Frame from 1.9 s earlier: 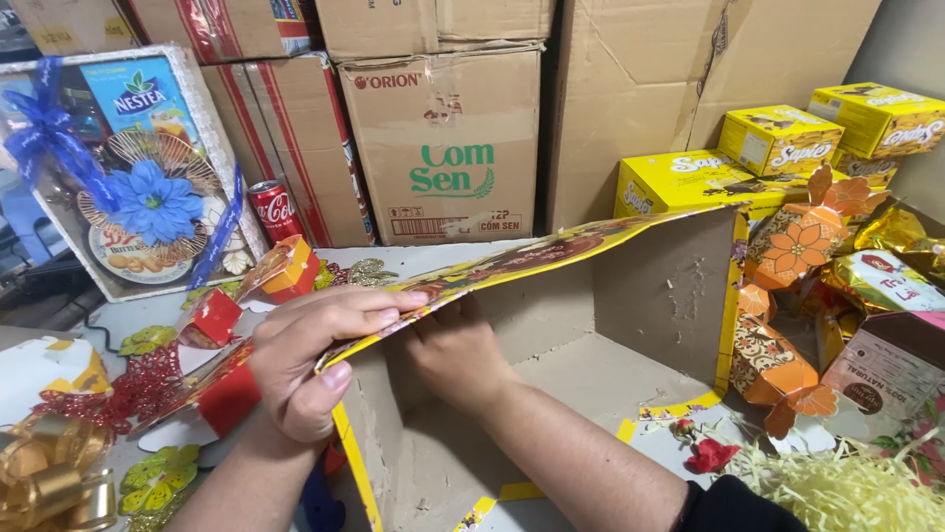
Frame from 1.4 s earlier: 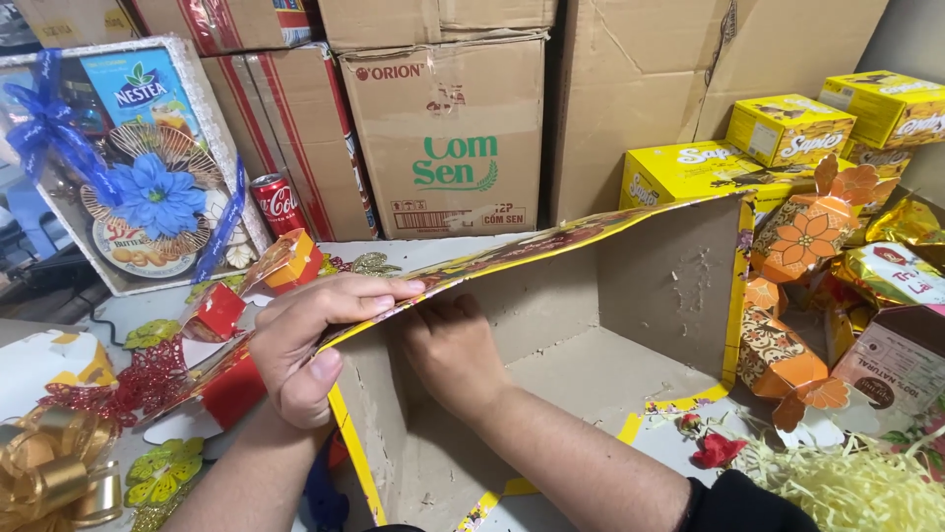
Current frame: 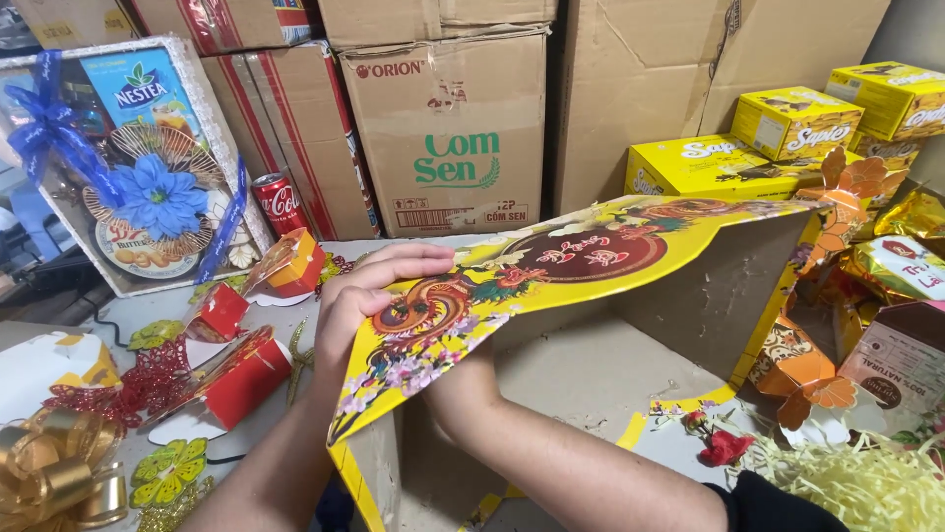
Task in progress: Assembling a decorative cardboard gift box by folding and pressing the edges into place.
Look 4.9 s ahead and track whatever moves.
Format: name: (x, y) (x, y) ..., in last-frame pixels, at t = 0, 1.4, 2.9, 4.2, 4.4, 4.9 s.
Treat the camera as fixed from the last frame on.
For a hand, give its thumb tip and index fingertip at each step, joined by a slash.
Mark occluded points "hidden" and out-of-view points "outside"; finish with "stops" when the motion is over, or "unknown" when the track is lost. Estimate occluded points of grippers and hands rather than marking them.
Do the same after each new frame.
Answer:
yellow decorative cardboard gift box: (554, 355) (537, 361) stops
left hand: (382, 292)/(450, 265) (376, 285)/(432, 271) (368, 269)/(431, 268) (379, 287)/(433, 272) stops
right hand: (413, 312)/(410, 306) (404, 293)/(400, 316) (397, 324)/(381, 323) (417, 315)/(409, 284) (410, 322)/(407, 287) (395, 336)/(397, 318)

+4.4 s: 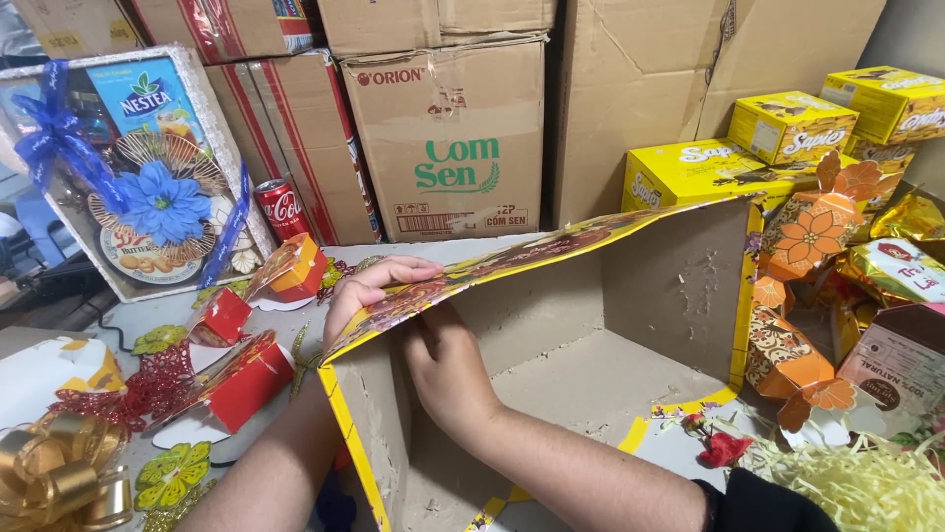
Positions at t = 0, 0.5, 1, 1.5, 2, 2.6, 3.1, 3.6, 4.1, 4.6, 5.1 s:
right hand: (413, 325)/(410, 290) (398, 339)/(399, 321) (394, 332)/(397, 324) (395, 349)/(395, 336) (405, 356)/(402, 327) (401, 319)/(396, 329) (400, 316)/(411, 342) (404, 327)/(419, 339) (412, 304)/(409, 312) (396, 317)/(395, 307) (392, 308)/(391, 302)

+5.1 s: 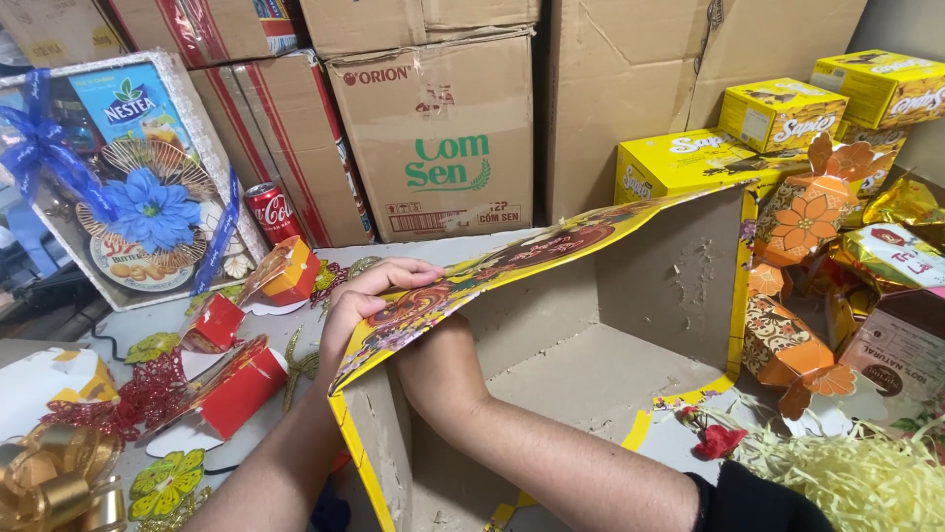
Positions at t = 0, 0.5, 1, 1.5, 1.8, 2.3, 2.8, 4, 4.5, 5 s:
right hand: (382, 308)/(382, 303) (390, 308)/(388, 305) (395, 306)/(391, 306) (404, 308)/(406, 302) (424, 290)/(424, 290) (417, 303)/(399, 320) (388, 321)/(384, 316) (468, 392)/(442, 421) unknown

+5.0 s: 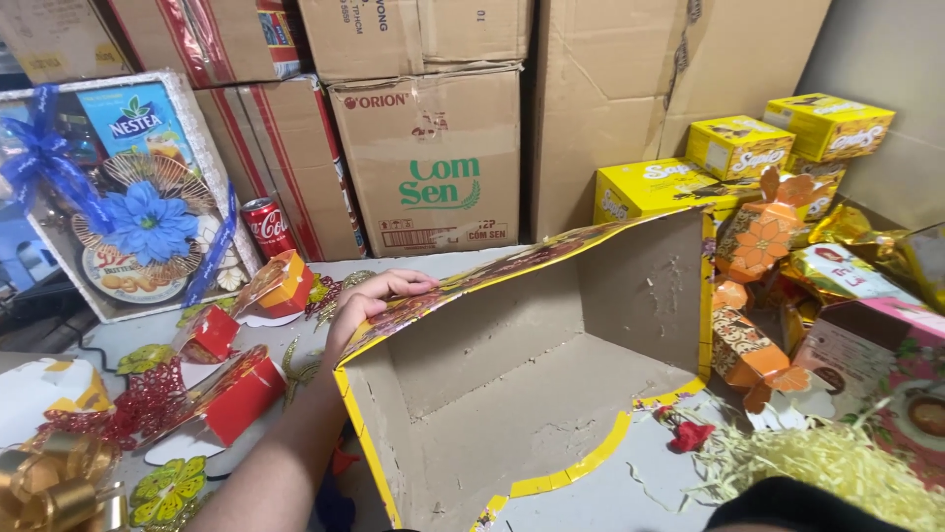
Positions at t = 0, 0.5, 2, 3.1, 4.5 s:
right hand: outside (590, 341)/(577, 340) (533, 372)/(528, 370) (554, 432)/(544, 440) (508, 393)/(487, 344)

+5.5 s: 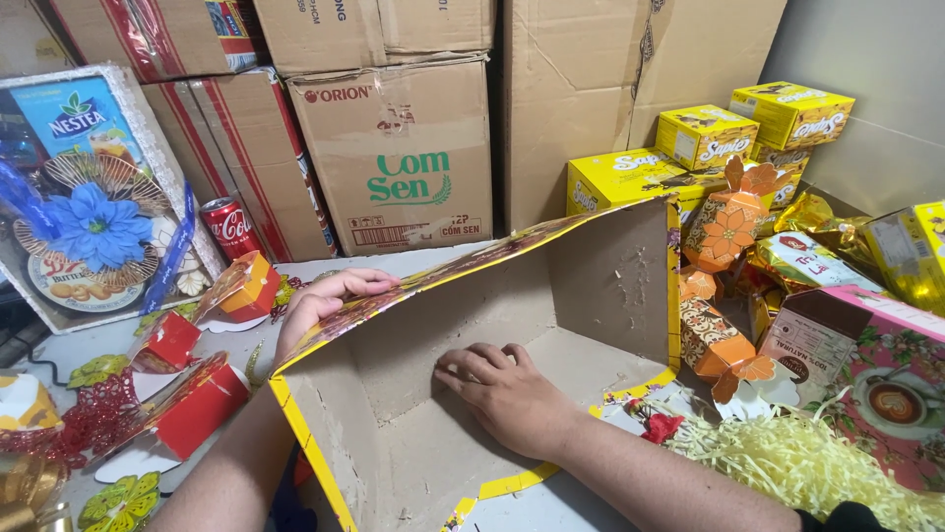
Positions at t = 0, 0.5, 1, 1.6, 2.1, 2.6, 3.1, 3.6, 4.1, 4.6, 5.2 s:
yellow decorative cardboard gift box: (481, 362) (479, 361) (481, 361) (479, 361) (479, 363) (478, 362) (478, 361) (478, 359) (472, 359) (457, 341) (463, 331)
left hand: (342, 305)/(388, 293) (343, 306)/(387, 293) (339, 305)/(386, 293) (337, 297)/(387, 289) (341, 307)/(385, 293) (339, 306)/(386, 293) (347, 306)/(387, 293) (337, 304)/(385, 293) (331, 297)/(383, 290) (318, 290)/(368, 284) (312, 285)/(332, 282)
right hand: (468, 397)/(437, 376) (471, 403)/(439, 376) (518, 337)/(507, 277) (586, 295)/(614, 228) (456, 425)/(427, 412) (458, 428)/(441, 420) (470, 403)/(462, 408) (511, 519)/(506, 531) (570, 299)/(587, 249) (635, 286)/(662, 217) (649, 264)/(655, 235)

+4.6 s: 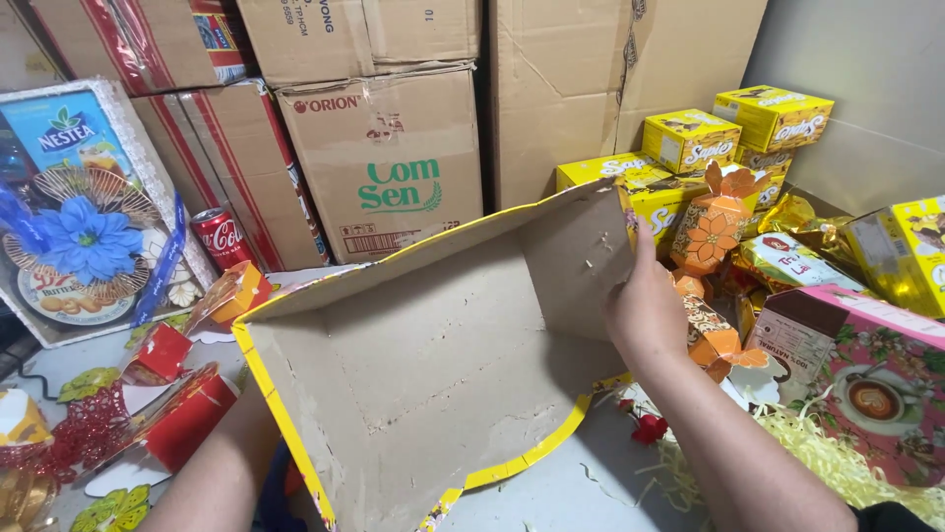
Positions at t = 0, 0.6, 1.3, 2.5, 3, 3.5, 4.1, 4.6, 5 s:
yellow decorative cardboard gift box: (446, 349) (453, 339) (463, 375) stops
left hand: (305, 301)/(356, 293) (300, 295)/(321, 291) (295, 292)/(288, 303) (294, 294)/(300, 309) stops
right hand: (621, 290)/(647, 220) (636, 268)/(641, 238) (616, 249)/(642, 270) (424, 449)/(416, 396) (418, 439)/(410, 431) (473, 467)/(466, 452) (495, 492)/(463, 472) outside (472, 442)/(447, 433)

